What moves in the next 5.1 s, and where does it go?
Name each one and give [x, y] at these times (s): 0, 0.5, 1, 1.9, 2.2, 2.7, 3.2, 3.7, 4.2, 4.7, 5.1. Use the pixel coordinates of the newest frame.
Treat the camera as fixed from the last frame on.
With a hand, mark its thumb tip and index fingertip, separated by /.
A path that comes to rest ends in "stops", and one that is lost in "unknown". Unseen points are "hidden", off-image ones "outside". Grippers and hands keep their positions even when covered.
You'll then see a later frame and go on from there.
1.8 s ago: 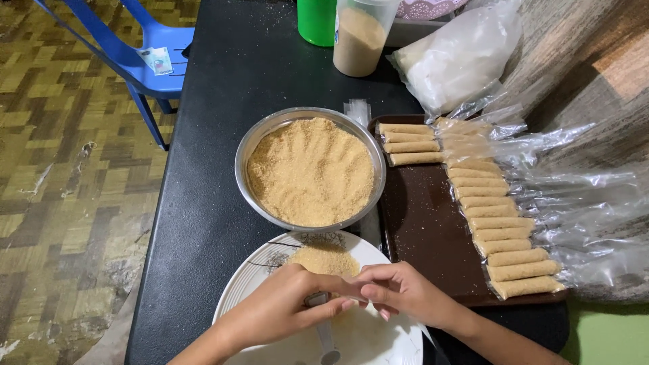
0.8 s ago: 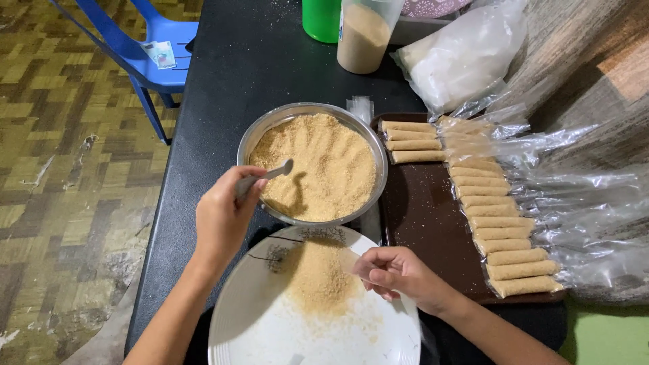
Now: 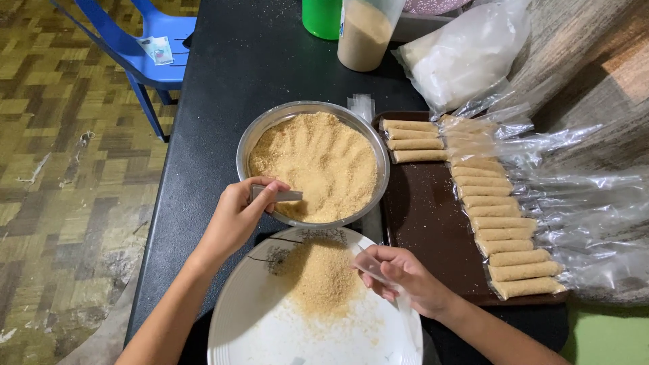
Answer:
small gray measuring spoon: [281, 196] [275, 197] [270, 201] [295, 262] [302, 269] [309, 279] [316, 289] [325, 294] [328, 293] [272, 198] [276, 210]
narrow clear plastic sleeve: [383, 276] [389, 286] [380, 290] [381, 290] [377, 288] [374, 287] [373, 288] [373, 287] [373, 287] [378, 299] [378, 297]
left hand: [276, 186]/[289, 189] [261, 182]/[275, 191] [255, 184]/[273, 199] [281, 257]/[292, 273] [292, 274]/[304, 280] [299, 294]/[307, 295] [313, 323]/[308, 312] [330, 321]/[317, 324] [333, 329]/[324, 327] [272, 203]/[271, 204] [265, 195]/[278, 208]
right hand: [384, 266]/[354, 268] [386, 260]/[351, 287] [375, 266]/[346, 288] [373, 266]/[346, 289] [372, 267]/[345, 288] [371, 267]/[342, 286] [371, 267]/[343, 289] [371, 269]/[343, 289] [370, 267]/[342, 289] [374, 280]/[348, 300] [373, 283]/[349, 297]

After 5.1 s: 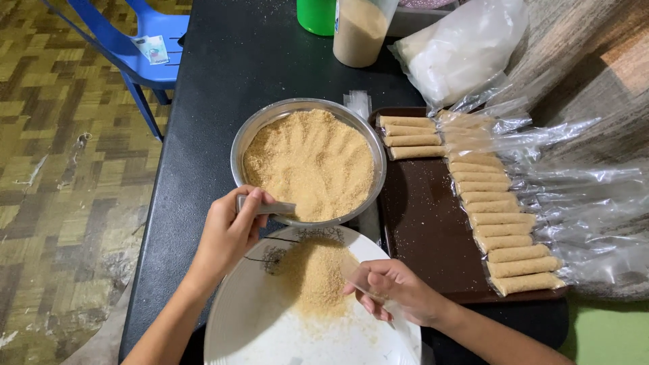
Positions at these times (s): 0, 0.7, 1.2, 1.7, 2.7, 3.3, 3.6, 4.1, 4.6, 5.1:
small gray measuring spoon: [273, 208] [265, 205] [289, 243] [297, 266] [317, 287] [316, 284] [289, 242] [276, 203] [281, 208] [282, 208]
narrow clear plastic sleeve: [377, 294] [373, 288] [375, 288] [374, 288] [371, 283] [370, 286] [376, 300] [375, 295] stops
left hand: [261, 193]/[275, 206] [242, 189]/[255, 208] [262, 232]/[273, 253] [286, 271]/[295, 281] [314, 324]/[307, 315] [294, 347]/[305, 312] [267, 252]/[283, 264] [277, 207]/[276, 208] [272, 201]/[284, 210] [282, 202]/[291, 206]
right hand: [372, 280]/[348, 295] [369, 264]/[344, 291] [369, 266]/[344, 290] [369, 264]/[345, 288] [370, 264]/[342, 287] [376, 278]/[349, 297] [382, 293]/[351, 307] [373, 277]/[346, 299] stops

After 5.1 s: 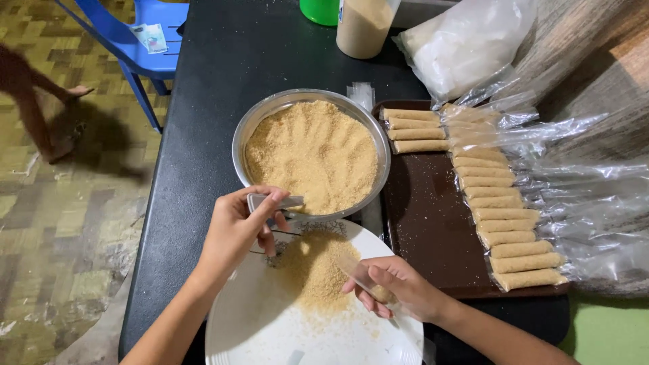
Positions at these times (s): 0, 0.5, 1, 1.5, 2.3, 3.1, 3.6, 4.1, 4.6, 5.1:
small gray measuring spoon: [283, 201] [279, 200] [272, 192] [285, 225] [300, 248] [309, 265] [319, 275] [327, 279] [331, 280] [277, 194]
narrow clear plastic sleeve: [375, 287] [376, 285] [378, 281] [378, 281] [377, 277] [376, 275] [376, 275] [375, 276] [375, 277] [390, 293]
left hand: [282, 195]/[292, 199] [267, 188]/[285, 193] [248, 187]/[269, 190] [261, 219]/[278, 234] [285, 254]/[300, 261] [299, 285]/[312, 286] [316, 309]/[310, 302] [329, 325]/[322, 307] [331, 343]/[324, 311] [275, 203]/[280, 198]
right hand: [371, 270]/[347, 292] [372, 268]/[347, 290] [373, 258]/[347, 282] [372, 258]/[343, 280] [375, 254]/[346, 277] [376, 255]/[345, 275] [376, 254]/[344, 273] [374, 256]/[343, 275] [374, 257]/[344, 274] [400, 286]/[363, 292]

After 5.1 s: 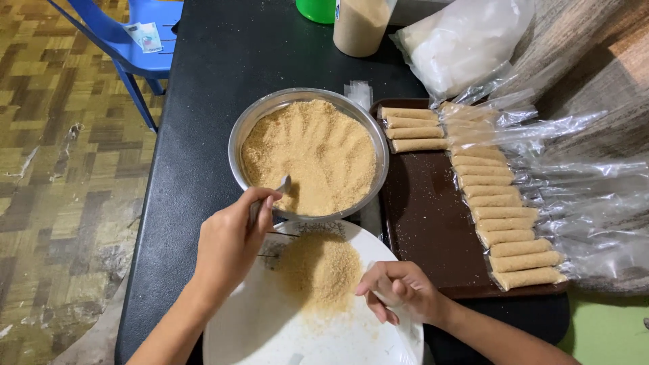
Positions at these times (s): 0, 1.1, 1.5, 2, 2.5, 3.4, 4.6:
small gray measuring spoon: [272, 196] [275, 201] [286, 227] [296, 253] [300, 265] [318, 280] [329, 285]
narrow clear plastic sleeve: [386, 294] [379, 282] stops
left hand: [270, 204]/[276, 200] [253, 194]/[269, 202] [256, 214]/[270, 237] [279, 258]/[290, 272] [289, 285]/[302, 287] [313, 311]/[313, 305] [331, 318]/[323, 319]
right hand: [397, 287]/[360, 293] [380, 254]/[345, 279] [378, 251]/[341, 277] stops

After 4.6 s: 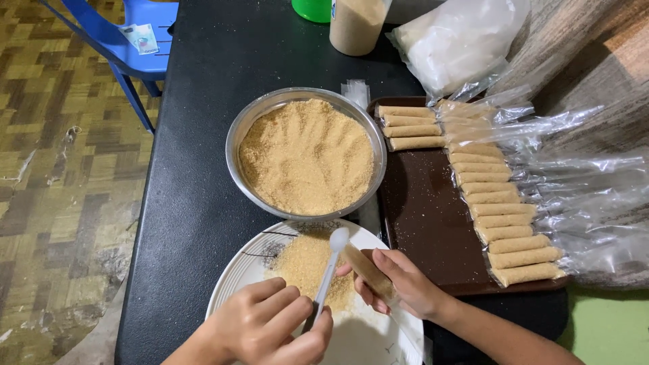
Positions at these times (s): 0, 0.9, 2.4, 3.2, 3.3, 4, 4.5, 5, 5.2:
small gray measuring spoon: [324, 284] [258, 190] [276, 224] [293, 254] [294, 257] [301, 263] [302, 267] [307, 273] [307, 274]
narrow clear plastic sleeve: [373, 276] [377, 295] [372, 284] [374, 278] stops
left hand: [327, 317]/[319, 318] [257, 205]/[264, 194] [248, 216]/[261, 236] [268, 263]/[281, 276] [274, 267]/[284, 280] [283, 282]/[291, 288] [287, 290]/[298, 293] [294, 300]/[305, 300] [295, 305]/[304, 301]
right hand: [374, 250]/[338, 274] [381, 297]/[346, 291] [368, 295]/[339, 283] [360, 286]/[341, 277] stops

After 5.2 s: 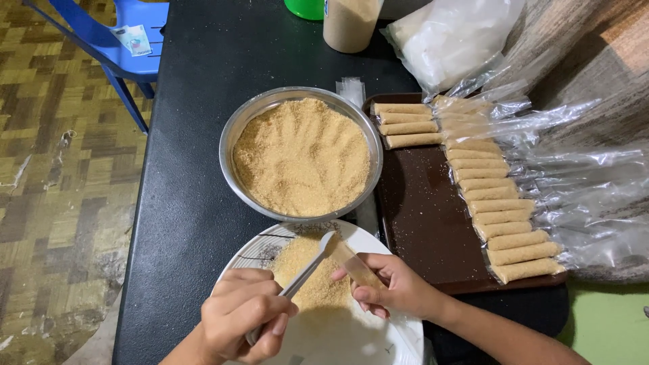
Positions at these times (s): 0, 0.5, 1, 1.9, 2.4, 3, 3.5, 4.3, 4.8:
small gray measuring spoon: [295, 283] [308, 289] [314, 293] [272, 223] [275, 209] [277, 213] [271, 210] [263, 215] [277, 251]
left hand: [281, 317]/[292, 311] [298, 332]/[297, 322] [312, 338]/[305, 325] [266, 238]/[276, 240] [274, 225]/[279, 222] [260, 206]/[280, 217] [251, 199]/[271, 207] [236, 213]/[256, 222] [253, 258]/[266, 274]
right hand: [354, 293]/[335, 279] [354, 292]/[335, 277] [352, 291]/[333, 277] [362, 305]/[347, 295] [354, 303]/[337, 289] [353, 303]/[336, 289] [354, 303]/[335, 288] [349, 295]/[332, 280] [349, 291]/[335, 279]

